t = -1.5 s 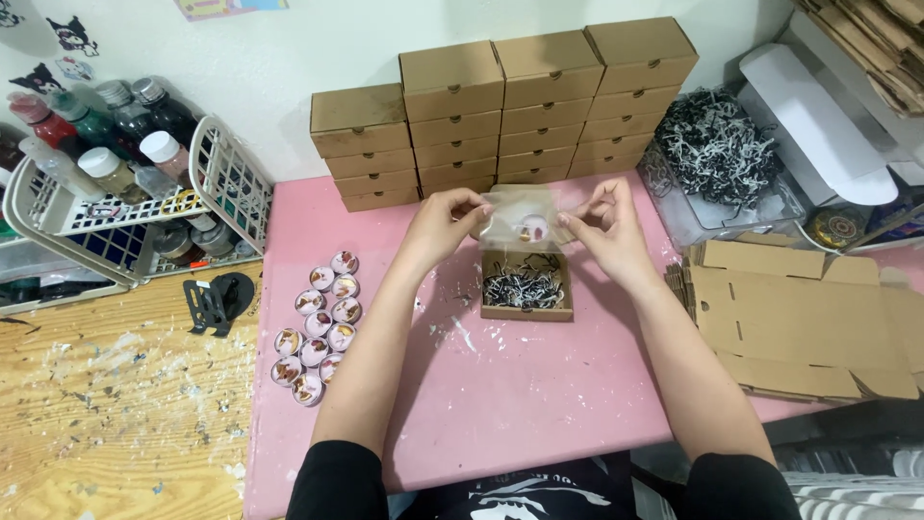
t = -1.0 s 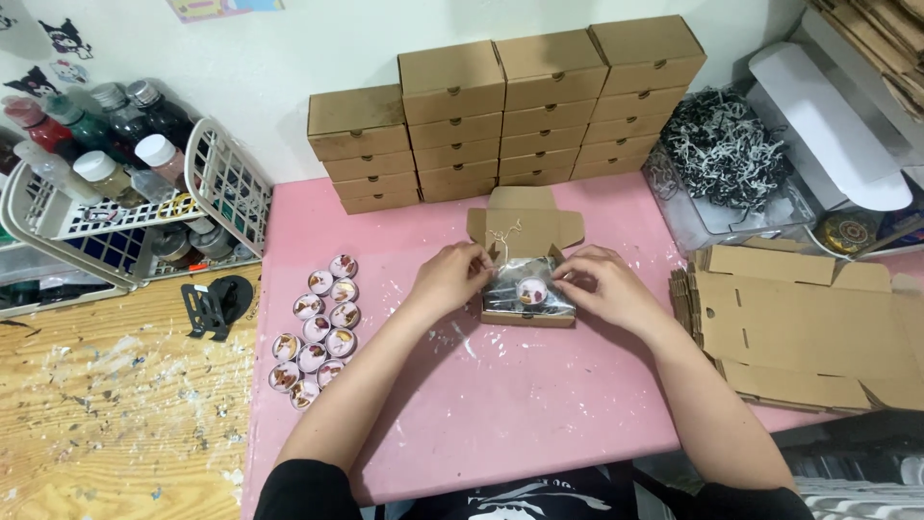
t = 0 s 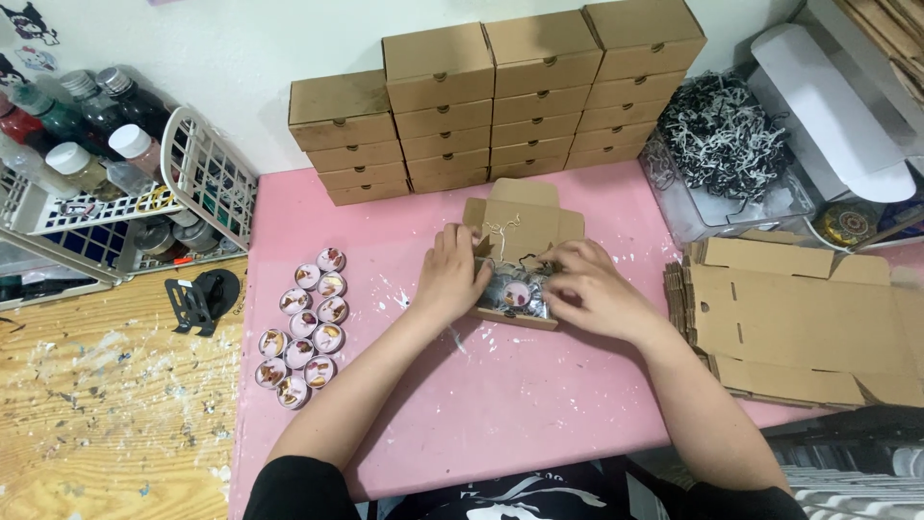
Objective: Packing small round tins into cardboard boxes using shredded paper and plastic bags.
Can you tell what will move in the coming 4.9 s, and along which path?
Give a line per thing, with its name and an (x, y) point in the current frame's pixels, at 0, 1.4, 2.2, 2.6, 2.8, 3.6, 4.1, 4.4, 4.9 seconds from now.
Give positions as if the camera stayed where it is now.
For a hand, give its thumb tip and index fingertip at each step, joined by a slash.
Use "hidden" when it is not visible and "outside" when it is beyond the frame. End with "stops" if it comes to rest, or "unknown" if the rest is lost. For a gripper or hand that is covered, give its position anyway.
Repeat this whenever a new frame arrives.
small brown cardboard box: (518, 286) (526, 277) (523, 270) (513, 268) (511, 268) (510, 264) stops
round tin in clear plastic bag: (515, 293) (516, 272) (516, 272) (516, 272) (516, 272) hidden hidden hidden hidden
left hand: (485, 264)/(473, 240) (512, 327)/(489, 247) (508, 310)/(474, 251) (498, 302)/(467, 234) (496, 301)/(464, 236) (504, 301)/(459, 234) (484, 275)/(468, 238) (469, 264)/(467, 241) (472, 274)/(460, 239)
right hand: (548, 307)/(546, 296) (565, 255)/(556, 256) (556, 276)/(562, 228) (531, 296)/(562, 219) (549, 269)/(560, 222) (543, 273)/(547, 227) (533, 281)/(530, 242) (544, 261)/(530, 243) (541, 276)/(550, 231)

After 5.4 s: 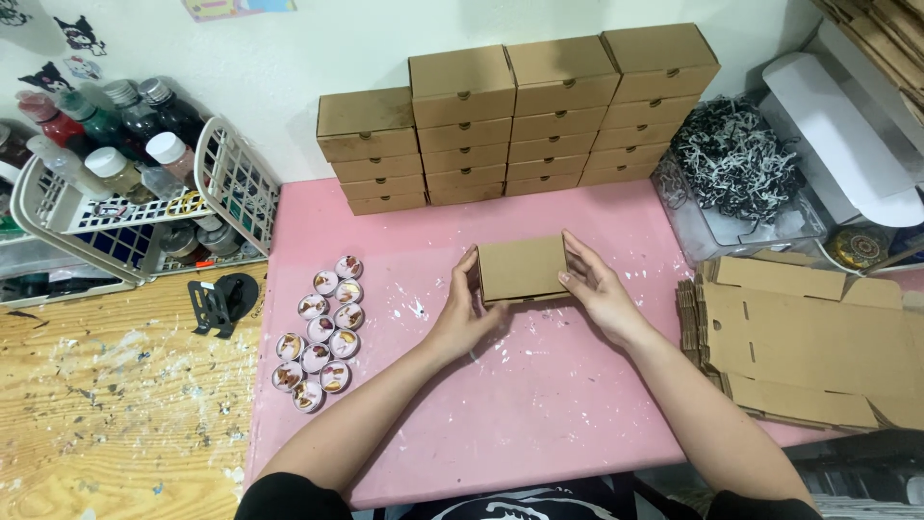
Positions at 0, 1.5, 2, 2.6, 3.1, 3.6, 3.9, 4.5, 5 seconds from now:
small brown cardboard box: (523, 270) (367, 111) stops
foldable brown cardboard box: (819, 341) (819, 341) (819, 341) (845, 356) (853, 358) (571, 249) (527, 276) (528, 291) (536, 307)
left hand: (502, 300)/(473, 248) (363, 145)/(317, 122) (413, 174)/(363, 145) (668, 338)/(680, 310) (691, 355)/(696, 335) (523, 298)/(507, 225) (505, 340)/(478, 250) (503, 330)/(483, 257) (506, 347)/(500, 277)
right hand: (560, 275)/(562, 233) (413, 153)/(419, 94) (448, 185)/(458, 128) (704, 296)/(726, 309) (730, 288)/(737, 285) (556, 329)/(547, 305) (516, 373)/(515, 359) (574, 309)/(578, 263) (547, 356)/(545, 285)

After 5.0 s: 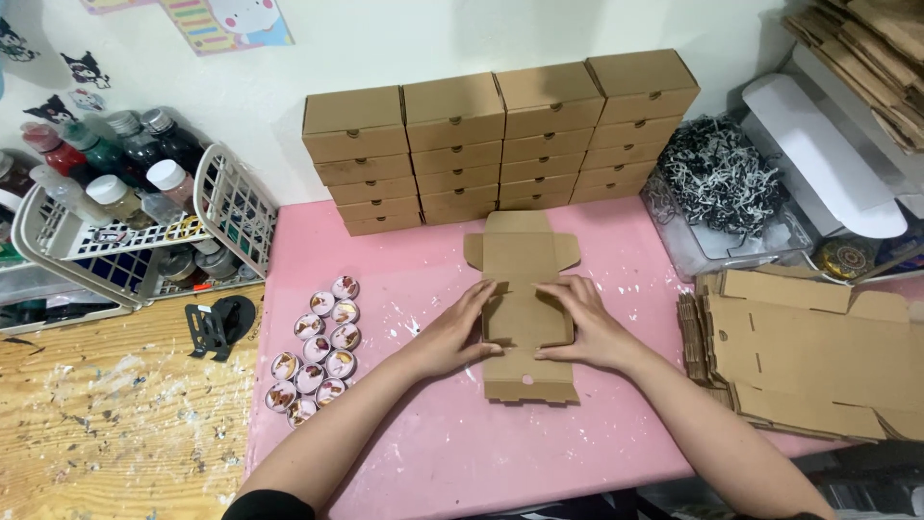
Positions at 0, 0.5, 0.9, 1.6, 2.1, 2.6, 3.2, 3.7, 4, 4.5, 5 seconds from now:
foldable brown cardboard box: (524, 309) (524, 308) (524, 299) (521, 296) (523, 297) (533, 295) stops
clump of black and white shredded paper: hidden hidden hidden hidden hidden hidden (705, 180) (702, 191) (689, 190) (607, 183) (536, 233)
left hand: (497, 353)/(489, 282) (495, 406)/(504, 292) (506, 350)/(493, 291) (503, 347)/(498, 341) (506, 348)/(501, 316) (509, 348)/(512, 329) (590, 290)/(589, 253) (682, 201)/(694, 170) (682, 179)/(672, 183) (585, 167)/(594, 178) (530, 203)/(532, 225)
right hand: (539, 361)/(534, 288) (535, 355)/(536, 295) (549, 315)/(544, 284) (534, 358)/(549, 351) (539, 334)/(530, 310) (681, 236)/(681, 189) (712, 194)/(719, 178) (692, 218)/(716, 166) (701, 211)/(708, 184) (744, 200)/(761, 188) (647, 228)/(668, 165)

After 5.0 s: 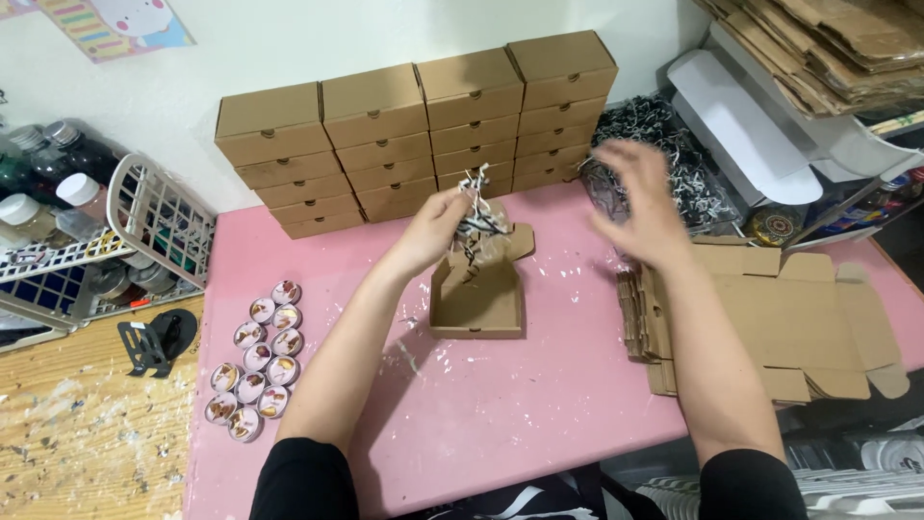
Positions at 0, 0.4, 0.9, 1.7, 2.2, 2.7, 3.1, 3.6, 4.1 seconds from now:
clump of black and white shredded paper: (479, 224) (483, 277) (477, 288) (480, 306) (484, 312) (458, 313) (478, 318) (498, 308) (501, 306)
left hand: (470, 193)/(475, 215) (483, 255)/(497, 249) (463, 292)/(464, 271) (456, 314)/(470, 284) (468, 316)/(477, 295) (453, 287)/(453, 273) (455, 311)/(465, 306) (478, 323)/(485, 315) (475, 320)/(487, 310)
right hand: (588, 213)/(602, 147) (497, 288)/(486, 240) (500, 298)/(489, 274) (521, 282)/(496, 259) (504, 310)/(505, 296) (491, 345)/(470, 329) (503, 333)/(508, 331) (622, 186)/(613, 180) (637, 170)/(631, 158)

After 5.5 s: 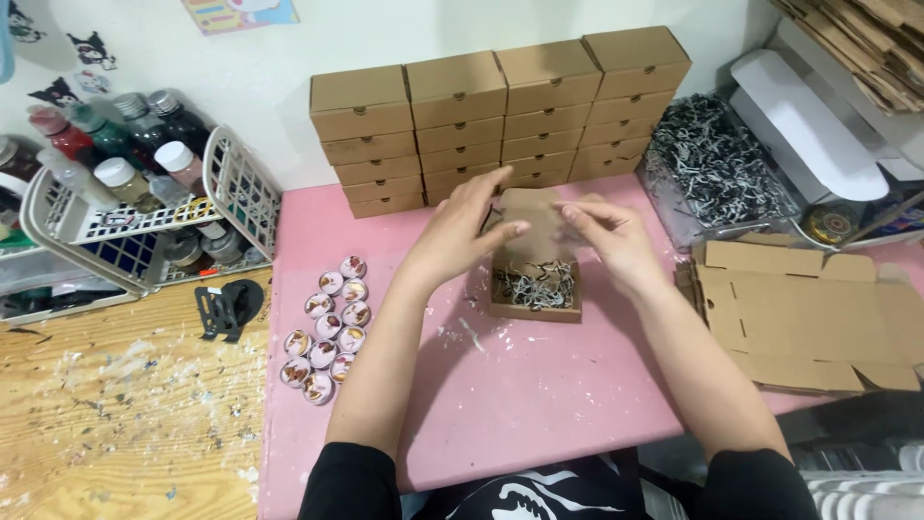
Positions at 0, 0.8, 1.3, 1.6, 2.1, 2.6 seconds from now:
empty clear plastic bag: (531, 227) (577, 218) (510, 153) (538, 204) (532, 233) (500, 273)
left hand: (524, 220)/(499, 165) (529, 225)/(538, 222) (461, 180)/(465, 171) (497, 207)/(494, 203) (532, 249)/(533, 201) (507, 255)/(508, 246)
right hand: (570, 215)/(556, 206) (531, 260)/(525, 242) (551, 284)/(547, 272) (554, 239)/(552, 206) (549, 251)/(547, 250) (531, 272)/(524, 252)

